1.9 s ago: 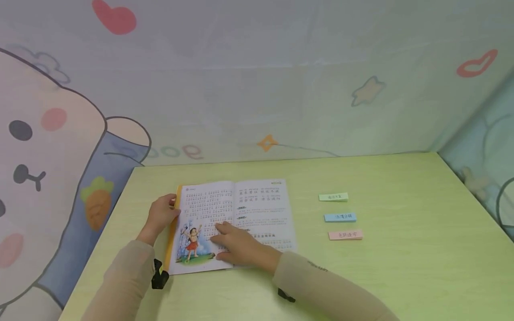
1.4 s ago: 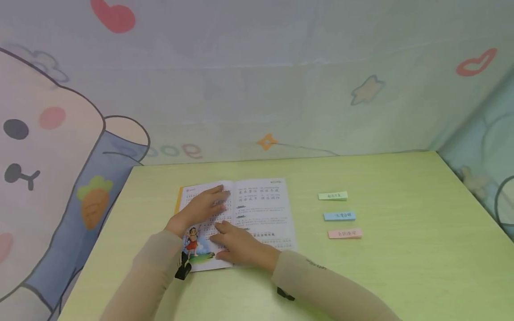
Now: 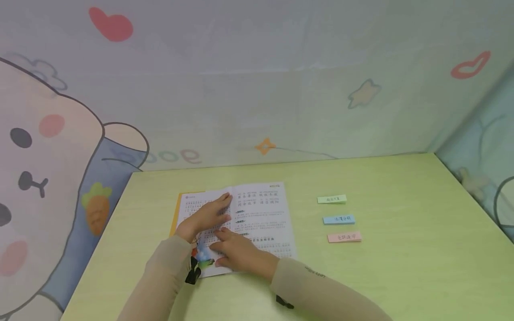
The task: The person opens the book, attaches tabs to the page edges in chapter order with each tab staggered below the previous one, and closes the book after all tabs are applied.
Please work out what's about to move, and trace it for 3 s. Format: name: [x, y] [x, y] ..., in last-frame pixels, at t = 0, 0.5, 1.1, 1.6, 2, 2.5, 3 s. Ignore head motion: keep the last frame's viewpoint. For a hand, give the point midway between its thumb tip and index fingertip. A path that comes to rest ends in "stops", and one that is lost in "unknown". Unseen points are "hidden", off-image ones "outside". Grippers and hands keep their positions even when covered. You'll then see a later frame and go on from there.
left hand: [231, 203] [230, 203] [232, 203] [231, 204] [233, 206] [247, 196] [268, 194]
right hand: [215, 249] [222, 250] [263, 231] [279, 223] [301, 207] [317, 197] [325, 194]

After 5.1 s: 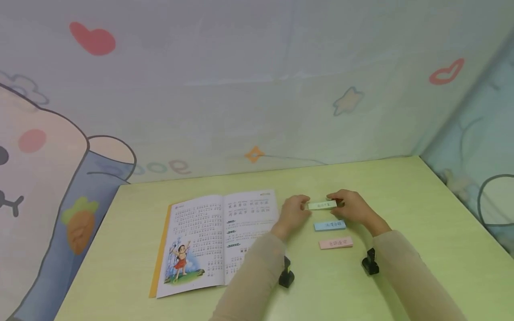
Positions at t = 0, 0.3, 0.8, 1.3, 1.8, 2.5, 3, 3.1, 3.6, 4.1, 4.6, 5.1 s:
pad of green sticky tabs: [322, 205] [322, 205] [322, 207] [322, 206] [319, 202] [317, 202] [315, 205] [314, 206] [312, 213] [309, 230] [307, 239] [305, 242]
single green sticky tab with handwriting: [322, 205] [322, 205] [322, 206] [322, 206] [319, 202] [317, 202] [315, 204] [314, 205] [312, 212] [309, 229] [307, 239] [305, 242]
left hand: [304, 202] [306, 202] [307, 206] [306, 206] [304, 200] [302, 201] [300, 205] [299, 205] [296, 213] [293, 229] [290, 239] [287, 241]
right hand: [323, 201] [322, 202] [322, 204] [321, 205] [319, 202] [316, 202] [315, 205] [315, 206] [313, 215] [309, 230] [308, 238] [306, 238]

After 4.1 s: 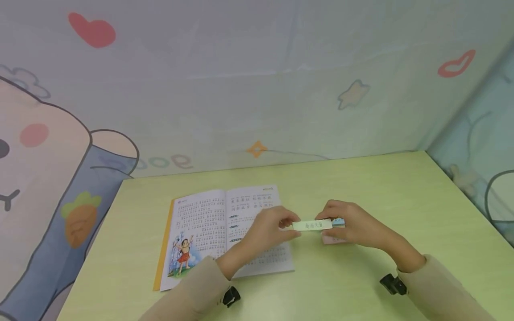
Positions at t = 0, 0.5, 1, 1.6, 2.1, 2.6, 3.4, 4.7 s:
pad of green sticky tabs: [312, 226] [310, 235] [308, 238] [304, 233] [303, 234] [302, 231] stops
single green sticky tab with handwriting: [312, 225] [310, 235] [308, 238] [304, 233] [303, 233] [302, 230] stops
left hand: [296, 225] [293, 235] [290, 237] [289, 232] [288, 231] stops

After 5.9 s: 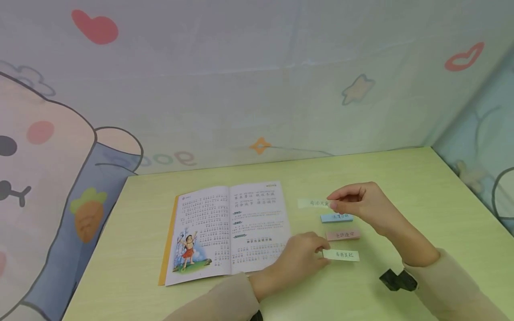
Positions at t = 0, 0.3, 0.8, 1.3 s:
pad of green sticky tabs: [341, 256] [336, 269] [333, 275] [332, 276]
left hand: [323, 249] [320, 261] [315, 269] [313, 254]
right hand: [324, 201] [323, 201] [322, 202] [316, 193]

